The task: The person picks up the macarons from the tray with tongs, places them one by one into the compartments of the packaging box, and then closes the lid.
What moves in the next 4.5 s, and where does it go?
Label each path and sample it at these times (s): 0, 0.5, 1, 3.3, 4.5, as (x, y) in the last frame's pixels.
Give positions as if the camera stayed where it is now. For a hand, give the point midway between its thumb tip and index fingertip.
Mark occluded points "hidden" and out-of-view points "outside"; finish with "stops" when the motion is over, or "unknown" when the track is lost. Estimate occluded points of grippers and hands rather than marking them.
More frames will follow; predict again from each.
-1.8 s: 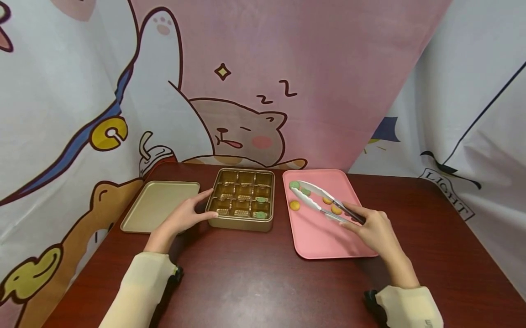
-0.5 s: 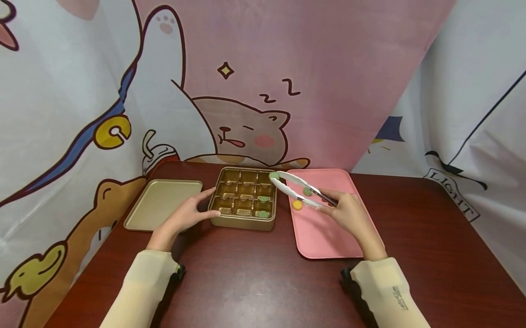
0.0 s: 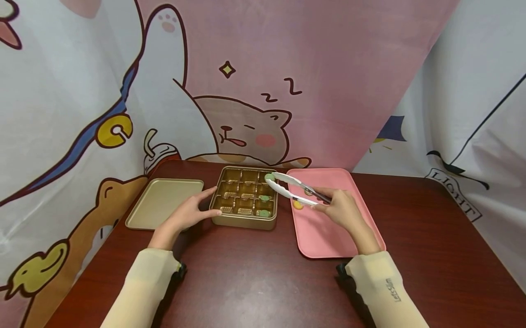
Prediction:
metal tongs with white tips: (302, 193) (305, 193) (318, 194) (335, 216) (334, 215)
right hand: (319, 197) (321, 197) (333, 199) (351, 222) (351, 221)

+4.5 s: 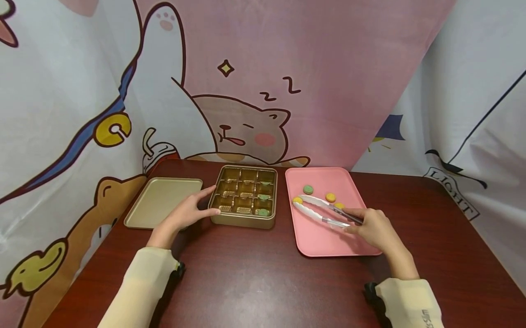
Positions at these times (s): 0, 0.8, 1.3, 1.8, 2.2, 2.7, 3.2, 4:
metal tongs with white tips: (333, 214) (331, 208) (326, 205) (319, 198) (313, 196) (300, 190) (287, 187) (297, 185)
yellow macaron: (298, 200) (296, 194) (290, 190) (284, 184) (279, 180) (267, 176) (255, 174) (249, 183)
right hand: (349, 220) (349, 213) (343, 209) (337, 204) (331, 201) (318, 195) (303, 191) (315, 189)

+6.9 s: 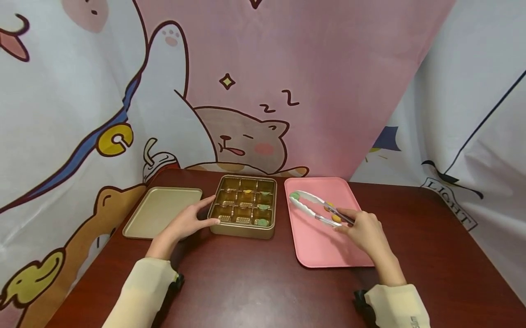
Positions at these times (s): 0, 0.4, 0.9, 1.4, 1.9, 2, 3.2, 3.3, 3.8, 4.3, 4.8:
metal tongs with white tips: (328, 212) (318, 210) (297, 207) (282, 207) (284, 208) (287, 207) (360, 227) stops
green macaron: (295, 196) (283, 193) (263, 191) (249, 194) (242, 204) stops
right hand: (342, 218) (333, 215) (313, 212) (299, 212) (301, 213) (305, 212) (374, 234) stops

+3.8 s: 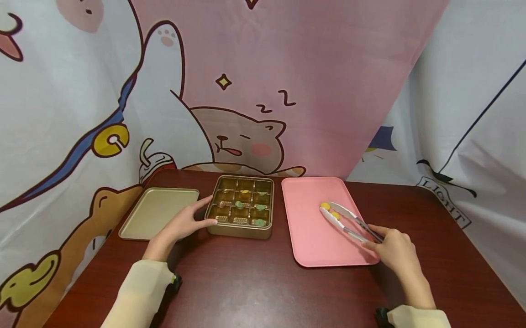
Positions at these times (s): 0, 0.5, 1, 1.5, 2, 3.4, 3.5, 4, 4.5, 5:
metal tongs with white tips: (358, 228) (357, 228) (355, 227) (347, 225) (332, 220) (282, 223) (281, 224) (301, 222) (339, 219) (366, 230)
yellow macaron: (325, 207) (324, 207) (321, 205) (312, 203) (295, 200) (245, 210) (244, 212) (238, 221) stops
right hand: (373, 236) (372, 236) (371, 235) (364, 234) (350, 228) (302, 229) (300, 230) (316, 227) (355, 227) (381, 238)

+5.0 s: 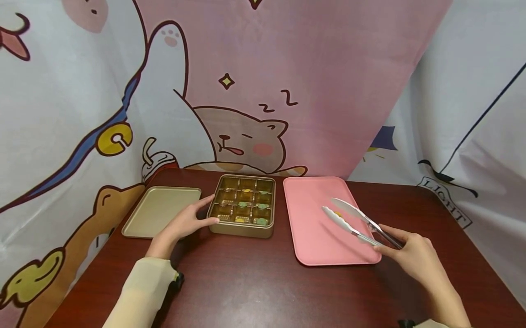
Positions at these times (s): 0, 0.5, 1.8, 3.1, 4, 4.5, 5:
metal tongs with white tips: (367, 230) (373, 239) (371, 236) (387, 249) (367, 237) (347, 226) (319, 217)
yellow macaron: (337, 215) (337, 215) (339, 216) (348, 226) (328, 215) (309, 206) (282, 200)
right hand: (382, 237) (389, 246) (387, 243) (406, 256) (384, 245) (365, 233) (337, 223)

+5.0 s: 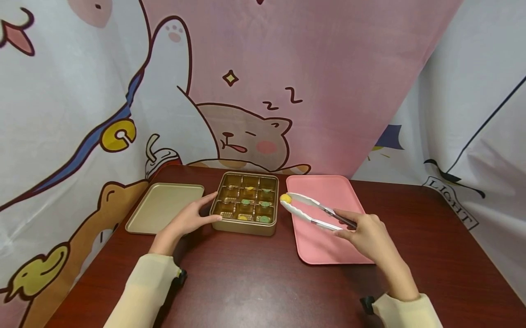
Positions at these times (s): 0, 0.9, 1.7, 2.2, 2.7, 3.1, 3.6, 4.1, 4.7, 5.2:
metal tongs with white tips: (322, 216) (269, 214) (288, 207) (357, 203) (406, 219) (409, 225) (408, 222) (413, 232) stops
yellow macaron: (285, 199) (232, 202) (225, 216) stops
right hand: (341, 223) (284, 219) (306, 212) (372, 211) (421, 223) (425, 231) (415, 217) (293, 206) (198, 240) (195, 235)

